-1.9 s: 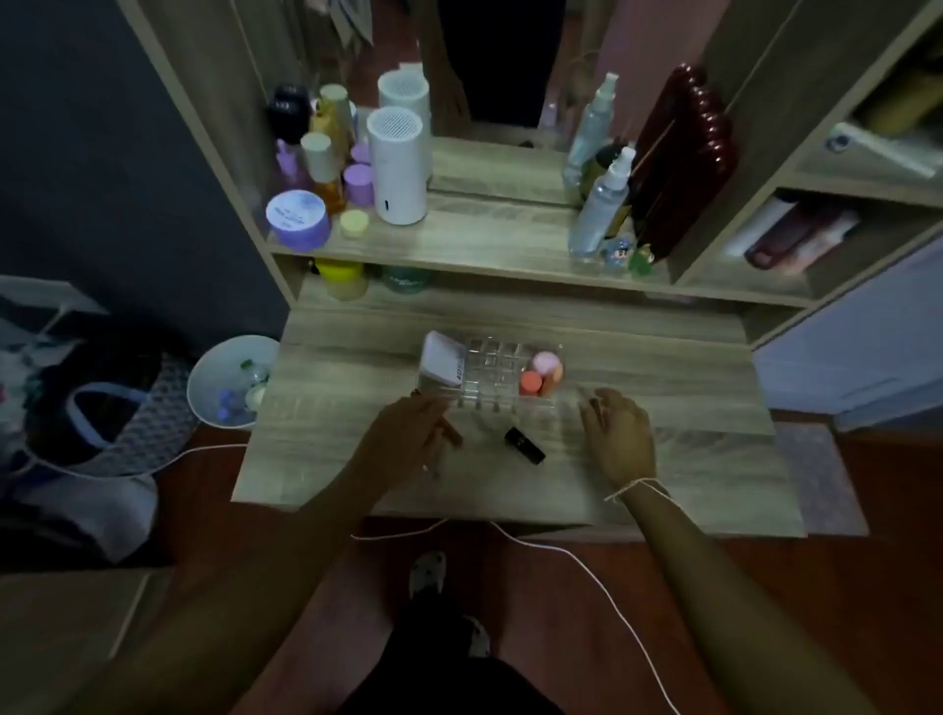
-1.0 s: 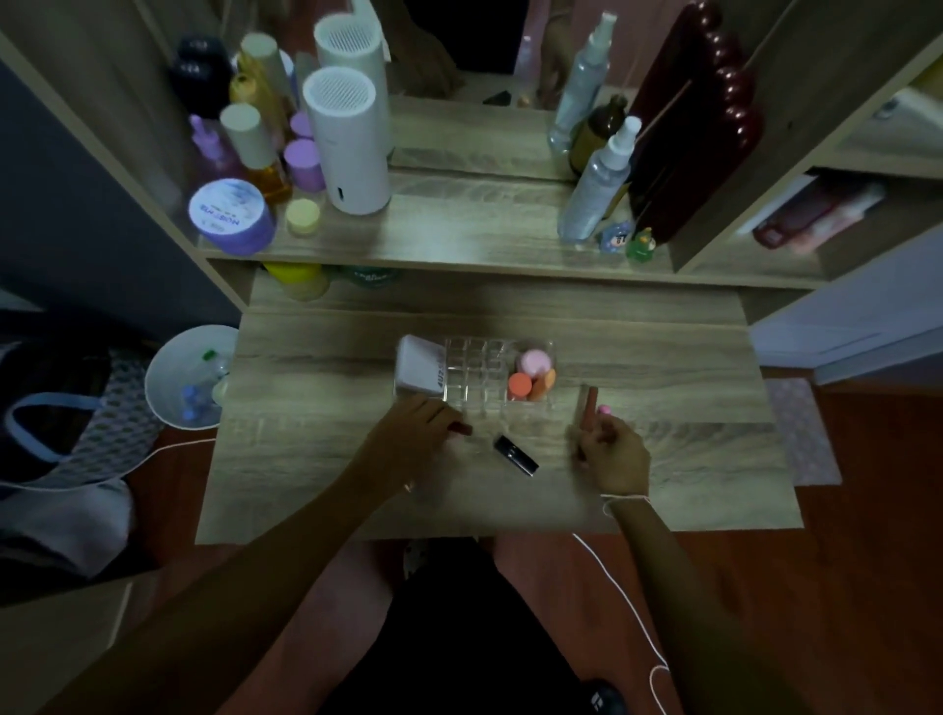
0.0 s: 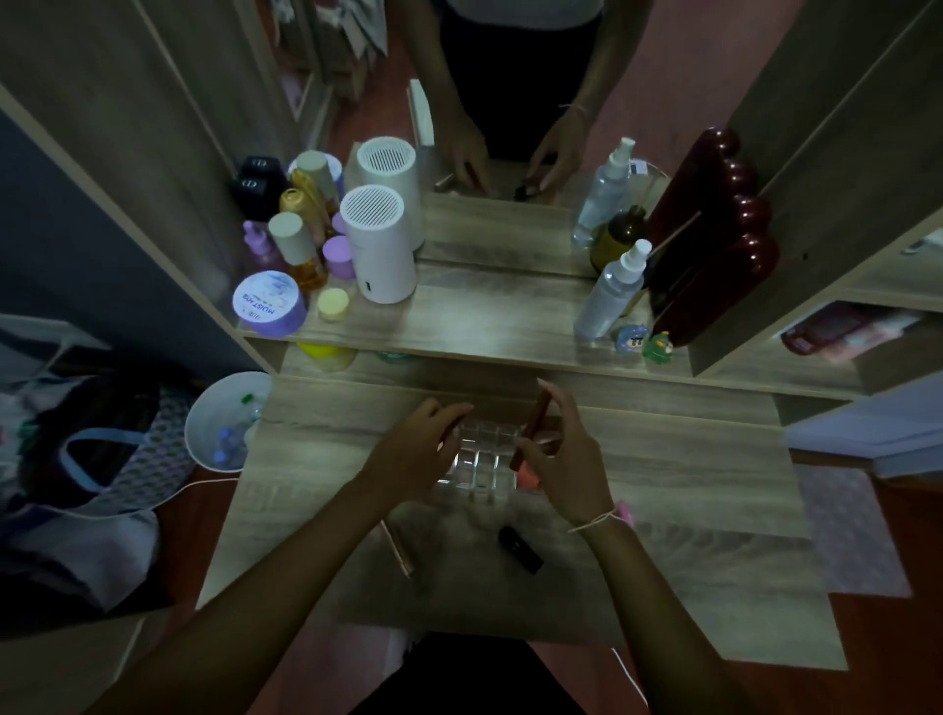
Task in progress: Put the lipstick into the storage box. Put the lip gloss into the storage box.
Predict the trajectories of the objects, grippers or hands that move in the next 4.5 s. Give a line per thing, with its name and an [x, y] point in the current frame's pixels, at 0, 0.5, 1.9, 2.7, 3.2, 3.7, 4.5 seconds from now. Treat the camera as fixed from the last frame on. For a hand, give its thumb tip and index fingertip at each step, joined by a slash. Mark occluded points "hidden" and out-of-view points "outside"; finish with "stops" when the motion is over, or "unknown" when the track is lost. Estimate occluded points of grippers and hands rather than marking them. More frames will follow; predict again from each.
slim reddish-brown lipstick: [532, 426] [517, 430] [494, 429] stops
dark red lipstick: [449, 427] [442, 426] [468, 421] stops
slim gold lip gloss tube: [396, 547] [396, 547] [396, 547] [396, 547] [396, 547] [395, 540] [412, 520]
pink lip gloss tube: [625, 515] [625, 515] [625, 515] [625, 515] [625, 515] [616, 524] [608, 500]
left hand: [455, 426]/[471, 398] [441, 434]/[455, 421] [466, 432]/[472, 416] [450, 427]/[443, 388] [426, 464]/[421, 430] [409, 543]/[383, 529] [430, 535]/[415, 490]
right hand: [519, 441]/[539, 377] [508, 420]/[514, 380] [494, 437]/[490, 414] [509, 438]/[509, 400] [518, 473]/[523, 442] [590, 563]/[603, 541] [593, 507]/[615, 495]

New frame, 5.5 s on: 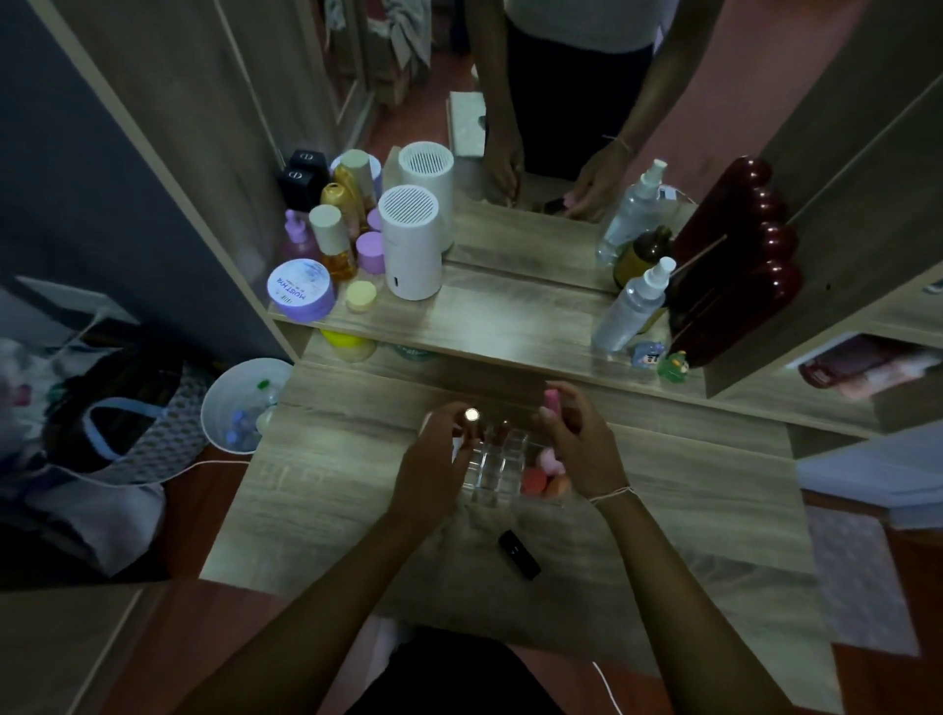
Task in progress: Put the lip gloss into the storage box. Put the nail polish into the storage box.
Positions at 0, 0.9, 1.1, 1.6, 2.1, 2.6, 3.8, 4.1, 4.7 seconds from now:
slim gold lip gloss tube: [470, 426] [468, 446] [467, 447] [477, 443] stops
pink lip gloss tube: [553, 405] [543, 431] [539, 434] [525, 438] stops
black nail polish bottle: [519, 556] [519, 556] [519, 556] [519, 556] [519, 556] [519, 556] [521, 534] [512, 489] [499, 459]
left hand: [473, 439]/[470, 408] [473, 449]/[476, 436] [474, 451]/[472, 436] [478, 450]/[468, 429] [474, 526]/[474, 500] [471, 535]/[471, 501] [459, 549]/[461, 499] [461, 543]/[464, 491] [457, 544]/[462, 487]
right hand: [544, 410]/[547, 387] [543, 433]/[538, 431] [543, 442]/[533, 434] [535, 442]/[528, 428] [520, 447]/[518, 433] [534, 443]/[535, 416] [510, 552]/[533, 554] [496, 503]/[514, 495] [497, 473]/[498, 453]

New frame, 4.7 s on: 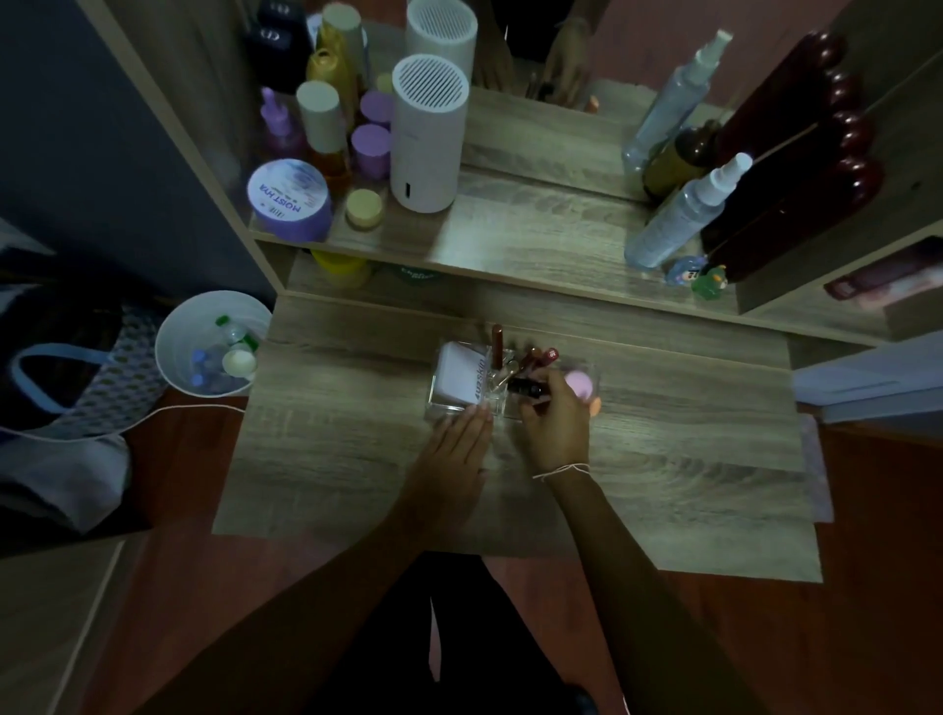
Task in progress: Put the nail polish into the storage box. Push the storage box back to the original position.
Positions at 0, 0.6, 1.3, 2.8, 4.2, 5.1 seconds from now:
left hand: [486, 475]/[487, 419] [486, 473]/[489, 421] [485, 472]/[490, 419] [509, 366]/[511, 344] [461, 456]/[433, 403] [468, 458]/[436, 401]
right hand: [526, 402]/[525, 382] [527, 401]/[526, 377] [528, 398]/[530, 389] [534, 391]/[549, 348] [546, 458]/[594, 428] [542, 467]/[577, 430]

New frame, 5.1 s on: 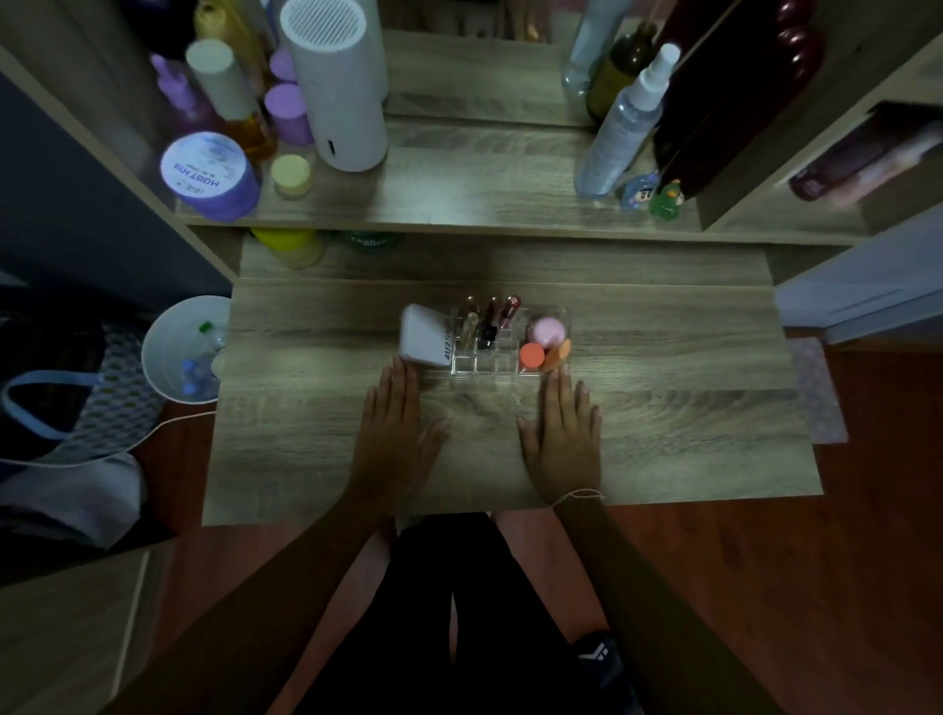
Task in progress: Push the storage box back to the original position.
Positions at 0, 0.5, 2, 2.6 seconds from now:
clear acrylic storage box: [486, 343] [509, 344] [672, 329] [681, 314]
left hand: [445, 419]/[406, 368] [467, 421]/[431, 373] [624, 409]/[610, 354] [637, 391]/[622, 338]
right hand: [521, 418]/[554, 377] [542, 418]/[578, 377] [707, 386]/[739, 358] [713, 367]/[746, 340]

